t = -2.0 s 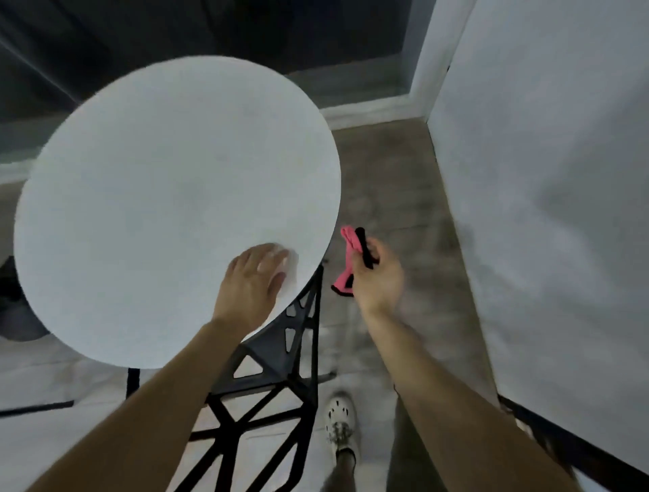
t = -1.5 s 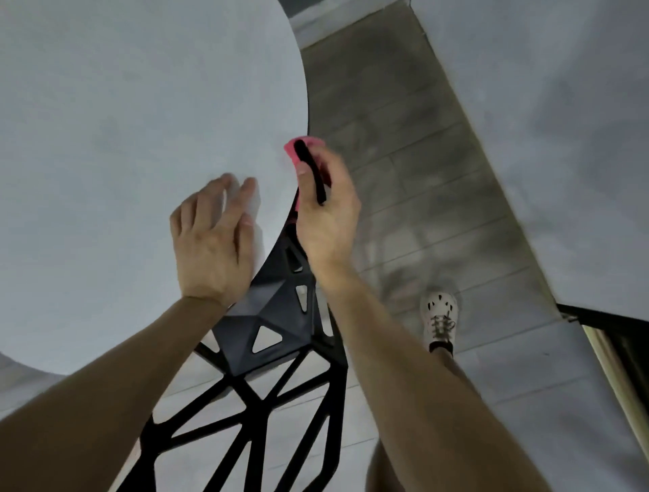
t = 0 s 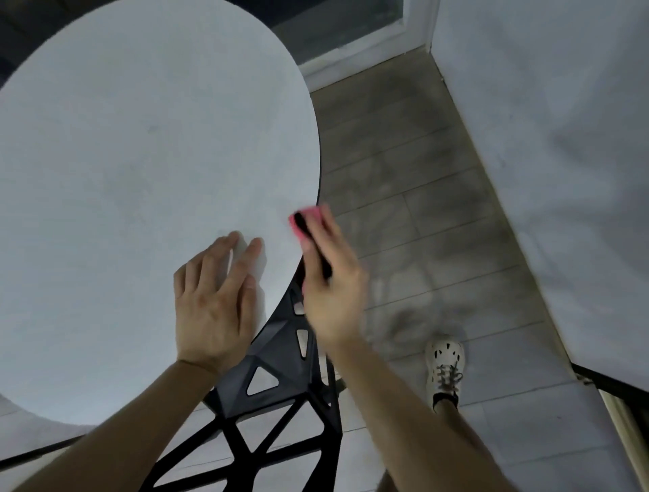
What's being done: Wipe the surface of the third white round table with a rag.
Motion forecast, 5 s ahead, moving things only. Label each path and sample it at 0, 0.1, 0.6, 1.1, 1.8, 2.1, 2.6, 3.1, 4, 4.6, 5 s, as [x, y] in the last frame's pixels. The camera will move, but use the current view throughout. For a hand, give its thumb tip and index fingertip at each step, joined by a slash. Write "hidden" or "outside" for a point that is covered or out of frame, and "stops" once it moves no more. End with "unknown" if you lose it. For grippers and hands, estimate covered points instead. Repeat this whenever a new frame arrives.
pink rag with black trim: [306, 229] [313, 141] [313, 128] [286, 46] outside outside outside [97, 8] [31, 44] [2, 67] outside
left hand: [244, 276]/[251, 238] [244, 277]/[252, 239] [240, 70]/[229, 55] [238, 56]/[215, 41] [239, 68]/[203, 57] [183, 44]/[172, 48] [101, 45]/[80, 47] [107, 50]/[81, 56] [59, 70]/[47, 78] outside outside
right hand: [301, 234]/[304, 209] [308, 144]/[307, 123] [311, 134]/[309, 114] [281, 43]/[276, 30] outside outside outside [102, 6]/[87, 9] [34, 42]/[20, 51] [10, 65]/outside outside

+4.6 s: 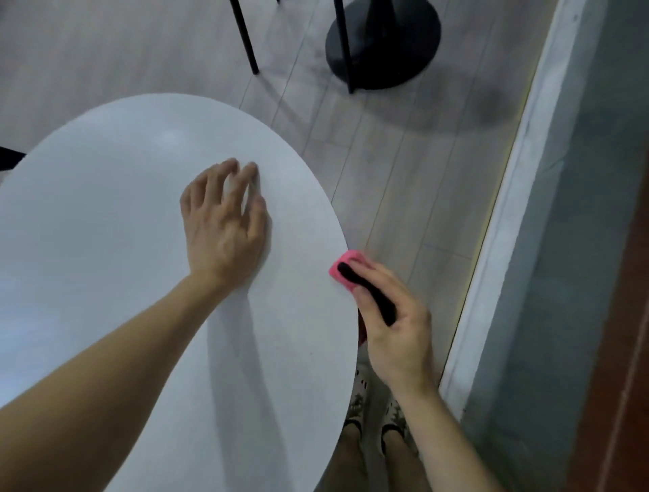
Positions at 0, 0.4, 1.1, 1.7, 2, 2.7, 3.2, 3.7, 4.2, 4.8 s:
pink rag with black trim: [352, 274] [279, 139] [270, 133] [233, 104] [158, 89] [130, 98] [95, 106] [62, 116] [15, 151] outside
left hand: [252, 193]/[245, 162] [254, 196]/[243, 165] [175, 131]/[167, 123] [157, 129]/[136, 123] [157, 133]/[137, 124] [163, 137]/[137, 137] [128, 147]/[123, 149] [12, 221]/[3, 244] [20, 224]/[9, 246] [29, 225]/[17, 248]
right hand: [352, 285]/[345, 258] [291, 147]/[270, 131] [283, 142]/[261, 127] [241, 108]/[217, 98] [170, 91]/[145, 85] [139, 98]/[116, 97] [104, 106]/[80, 108] [71, 116]/[50, 121] [25, 148]/[5, 156] outside

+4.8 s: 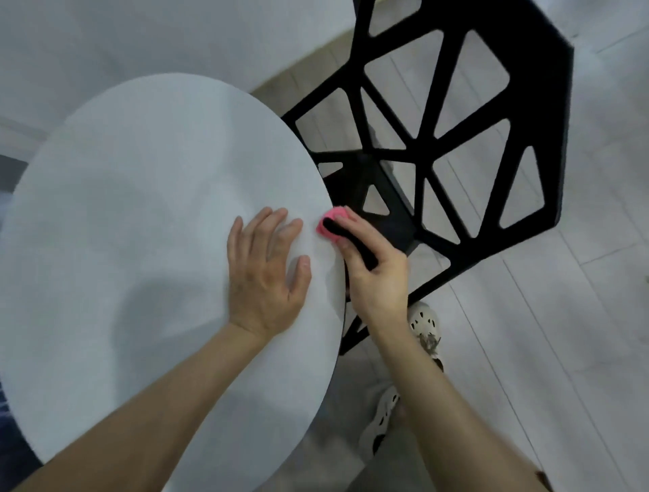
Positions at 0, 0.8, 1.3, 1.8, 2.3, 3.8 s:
pink rag with black trim: [335, 225] [273, 118] [250, 98] [163, 75] [287, 132] outside
left hand: [298, 250]/[292, 221] [244, 180]/[228, 164] [249, 186]/[231, 172] [249, 180]/[234, 171] [249, 178]/[233, 163] outside
right hand: [337, 237]/[331, 213] [274, 129]/[259, 111] [258, 111]/[242, 97] [176, 81]/[158, 78] [293, 139]/[283, 126] unknown

